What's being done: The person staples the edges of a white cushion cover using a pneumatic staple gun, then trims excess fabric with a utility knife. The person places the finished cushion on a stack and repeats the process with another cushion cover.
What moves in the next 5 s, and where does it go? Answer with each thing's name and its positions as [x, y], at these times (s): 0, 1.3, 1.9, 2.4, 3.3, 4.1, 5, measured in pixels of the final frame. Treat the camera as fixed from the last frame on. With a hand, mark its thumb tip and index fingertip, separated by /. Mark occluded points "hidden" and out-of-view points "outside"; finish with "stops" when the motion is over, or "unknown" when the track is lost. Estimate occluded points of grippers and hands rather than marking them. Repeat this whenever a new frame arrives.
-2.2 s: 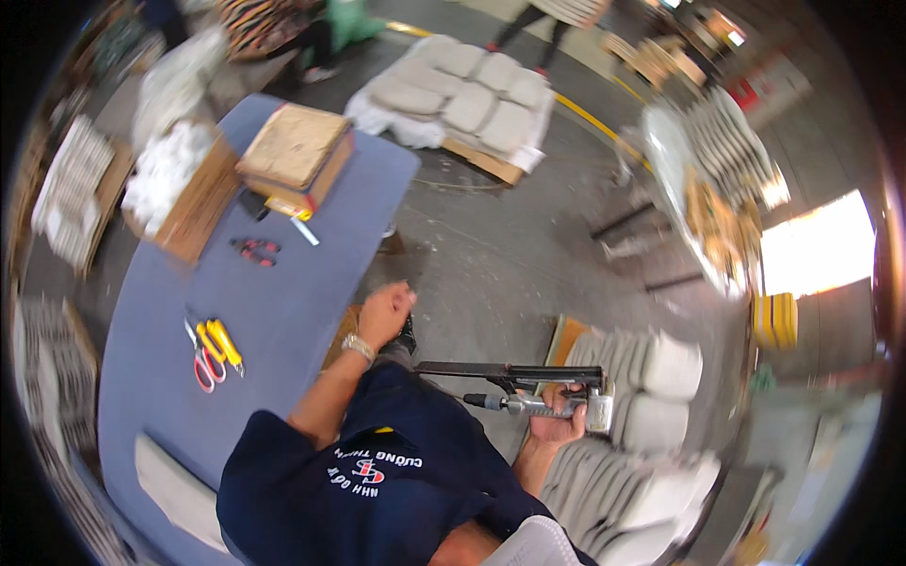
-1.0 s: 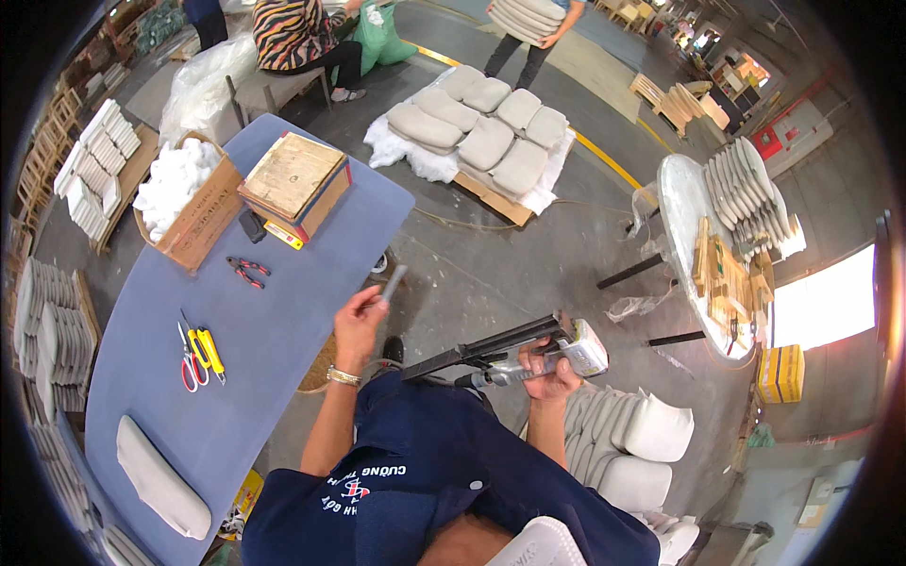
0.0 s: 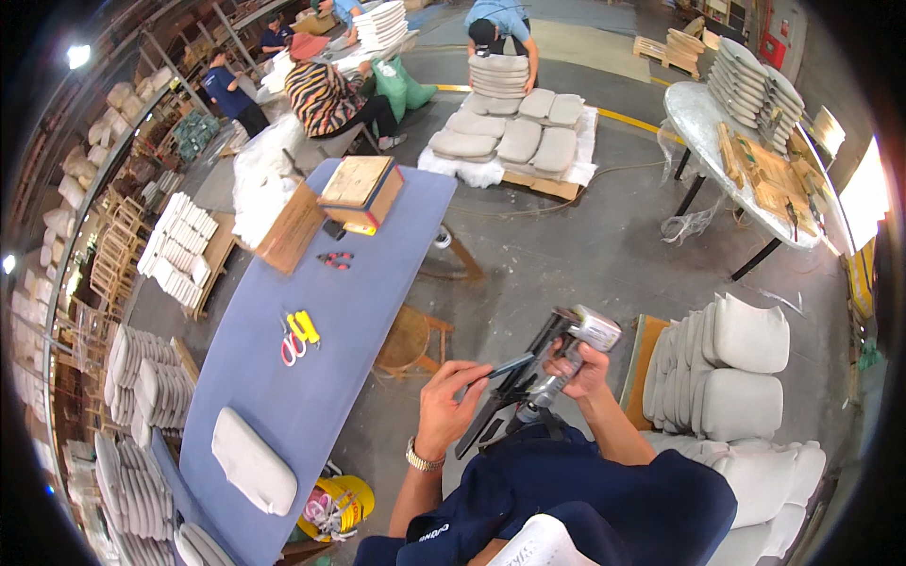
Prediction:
pneumatic staple gun: [552, 362] [340, 388] [332, 376] [297, 378] [314, 366] [307, 367] [300, 379]
left hand: [485, 381]/[489, 367] [316, 470]/[302, 450] [297, 437]/[291, 421] [279, 408]/[271, 392] [288, 401]/[286, 387] [299, 395]/[273, 370] [164, 494]/[163, 453]
right hand: [586, 349]/[562, 324] [349, 343]/[327, 349] [342, 339]/[327, 340] [301, 364]/[288, 363] [316, 356]/[304, 353] [306, 359]/[298, 356] [307, 390]/[288, 371]

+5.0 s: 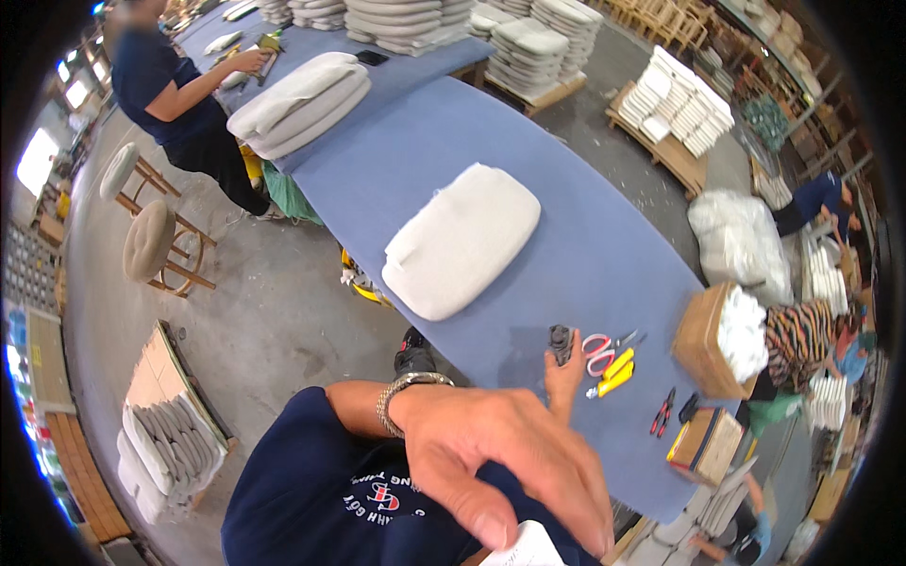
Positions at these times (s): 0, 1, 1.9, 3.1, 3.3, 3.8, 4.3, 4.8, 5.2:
left hand: [489, 552]/[589, 536] [333, 7]/[373, 17] [367, 152]/[467, 167] [677, 320]/[709, 316] [658, 337]/[708, 319] [514, 416]/[676, 343] [406, 406]/[634, 321] [322, 491]/[662, 412] [284, 438]/[589, 361]
right hand: [546, 355]/[574, 332] [560, 181]/[626, 173] [661, 399]/[662, 360] [504, 345]/[523, 326] stops

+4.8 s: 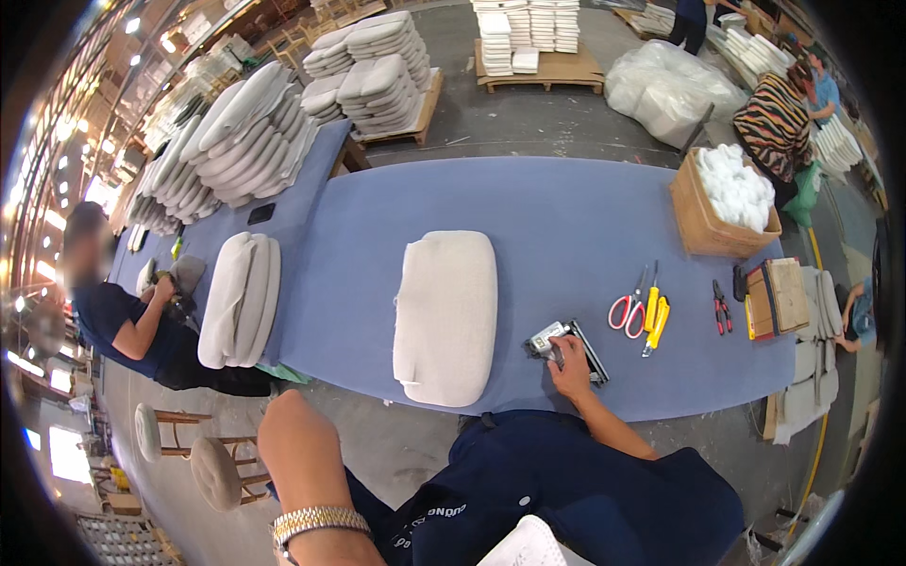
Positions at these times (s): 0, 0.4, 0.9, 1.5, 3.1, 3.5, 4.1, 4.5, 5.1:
white fabric-covered cushion: [444, 318] [444, 318] [444, 318] [444, 318] [480, 393] [484, 379] [485, 365] [489, 354] [485, 361]
left hand: outside outside outside [409, 401]/[399, 400] [448, 500]/[432, 460] [490, 405]/[472, 352] [499, 309]/[503, 300] [501, 312]/[506, 303] [510, 283]/[517, 277]
right hand: [549, 365]/[551, 341] [548, 366]/[551, 342] [547, 366]/[549, 341] [545, 366]/[548, 343] [510, 340]/[524, 294] [516, 309]/[523, 277] [516, 300]/[517, 292] [523, 298]/[517, 303] [519, 304]/[516, 308]

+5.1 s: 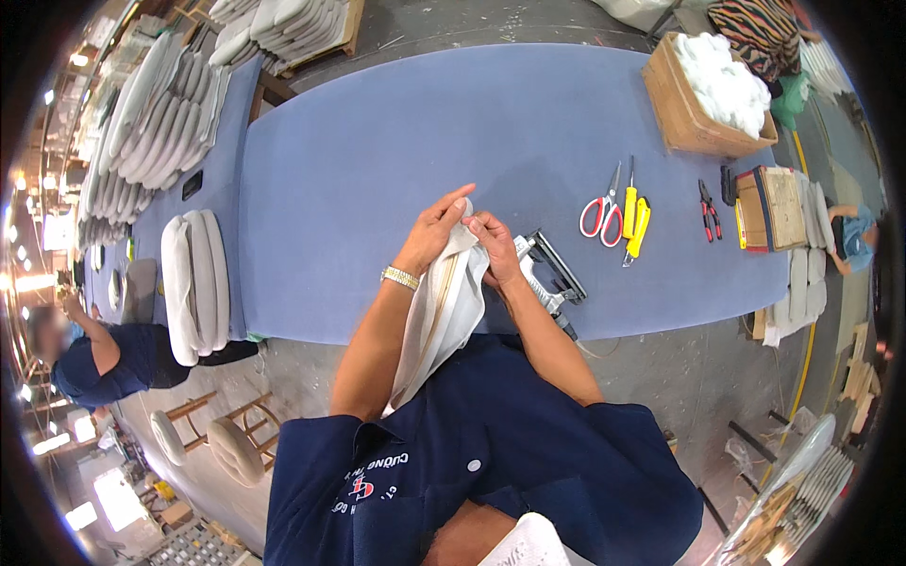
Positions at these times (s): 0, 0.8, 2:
white fabric-covered cushion: [439, 301] [469, 291] [455, 315]
left hand: [458, 200]/[468, 189] [486, 226]/[485, 197] [509, 264]/[512, 218]
right hand: [473, 222]/[470, 227] [517, 290]/[523, 250] [542, 298]/[541, 250]

